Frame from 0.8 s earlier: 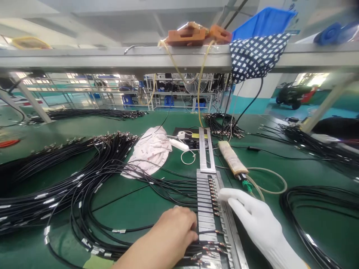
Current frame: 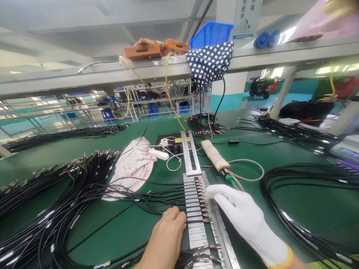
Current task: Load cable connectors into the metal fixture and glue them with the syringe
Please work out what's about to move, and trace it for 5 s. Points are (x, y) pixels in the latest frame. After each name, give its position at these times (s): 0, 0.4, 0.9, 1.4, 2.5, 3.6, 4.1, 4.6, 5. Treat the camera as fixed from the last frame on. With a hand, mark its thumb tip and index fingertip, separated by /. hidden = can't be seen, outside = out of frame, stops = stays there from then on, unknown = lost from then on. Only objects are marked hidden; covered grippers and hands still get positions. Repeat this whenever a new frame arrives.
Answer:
left hand: (178, 221)/(184, 232) (183, 218)/(189, 228) (187, 220)/(194, 233) (186, 238)/(192, 236) (180, 226)/(182, 235) (186, 227)/(195, 239) (181, 246)/(192, 249) (185, 233)/(186, 247) (193, 242)/(195, 250)
right hand: (217, 194)/(206, 192) (217, 195)/(206, 194) (212, 229)/(201, 229) (211, 235)/(202, 238) (216, 195)/(207, 194) (211, 237)/(203, 245) (211, 226)/(198, 228) (214, 200)/(205, 199) (215, 199)/(205, 198)

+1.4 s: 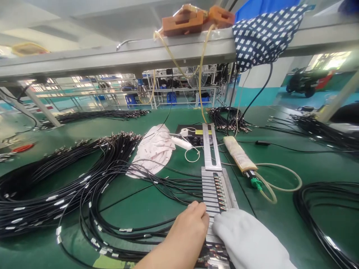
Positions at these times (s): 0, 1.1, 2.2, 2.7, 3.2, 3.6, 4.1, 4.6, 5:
left hand: (200, 226)/(206, 226) (195, 214)/(198, 223) (201, 216)/(210, 231) (197, 233)/(208, 240) (203, 223)/(202, 236) (208, 232)/(210, 241) (206, 224)/(208, 232) (205, 218)/(212, 230) (209, 219)/(214, 232)
right hand: (229, 232)/(218, 231) (241, 194)/(229, 191) (228, 234)/(218, 238) (230, 223)/(215, 221) (239, 199)/(226, 195) (239, 198)/(226, 195) (240, 200)/(226, 198) (241, 203)/(226, 199) (242, 203)/(226, 198)

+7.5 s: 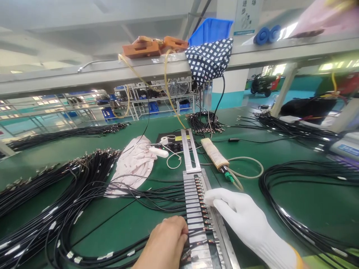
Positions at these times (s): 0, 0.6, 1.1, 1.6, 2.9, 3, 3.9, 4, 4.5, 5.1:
left hand: (178, 235)/(186, 241) (180, 231)/(188, 238) (183, 233)/(194, 240) (187, 234)/(197, 241) (180, 260)/outside outside (176, 244)/(185, 253) (175, 243)/(184, 253) (181, 238)/(188, 247) (178, 250)/(188, 254)
right hand: (215, 199)/(204, 201) (215, 201)/(205, 202) (217, 202)/(204, 203) (212, 233)/(205, 238) (214, 202)/(206, 203) (213, 199)/(206, 201) (216, 198)/(206, 199) (216, 199)/(206, 200) (216, 202)/(205, 203) (213, 233)/(198, 214)

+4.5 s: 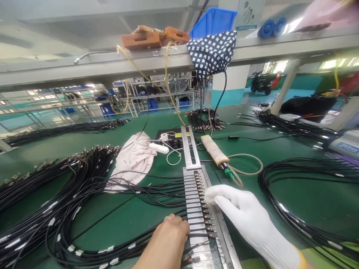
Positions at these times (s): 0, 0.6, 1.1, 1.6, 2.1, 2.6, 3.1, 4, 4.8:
left hand: (181, 232)/(188, 241) (178, 243)/(188, 247) (180, 245)/(189, 252) (180, 248)/(191, 254) outside (177, 238)/(184, 246) (185, 242)/(191, 252) (185, 259)/(198, 249) (189, 258)/outside
right hand: (216, 197)/(205, 199) (212, 227)/(197, 209) (209, 229)/(195, 200) (208, 228)/(196, 199) (209, 210)/(198, 196) (211, 202)/(201, 194) (212, 207)/(200, 197) (211, 235)/(195, 207) (209, 207)/(199, 196)

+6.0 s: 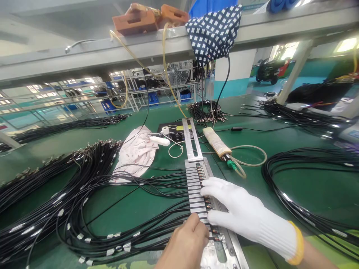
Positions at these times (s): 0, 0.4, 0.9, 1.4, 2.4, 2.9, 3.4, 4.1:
left hand: (196, 239)/(205, 243) (195, 240)/(202, 243) (185, 248)/(194, 251) (188, 251)/(196, 253) (193, 245)/(195, 252) (190, 239)/(197, 247) (200, 251)/(202, 256) (193, 239)/(202, 250)
right hand: (214, 212)/(201, 197) (215, 240)/(199, 203) (212, 238)/(198, 202) (210, 231)/(196, 201) (212, 209)/(200, 198) (211, 212)/(200, 199) (215, 218)/(201, 202) (211, 239)/(200, 211)

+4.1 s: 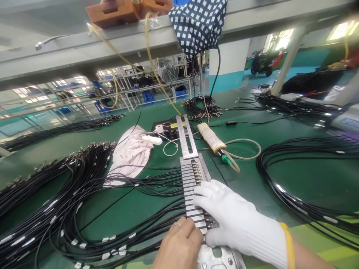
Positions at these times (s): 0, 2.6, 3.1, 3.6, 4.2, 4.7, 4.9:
right hand: (207, 235)/(196, 208) (206, 199)/(195, 190) (204, 184)/(198, 181) (207, 173)/(201, 174) (210, 171)/(205, 168) (214, 166)/(206, 166) (213, 166)/(206, 167)

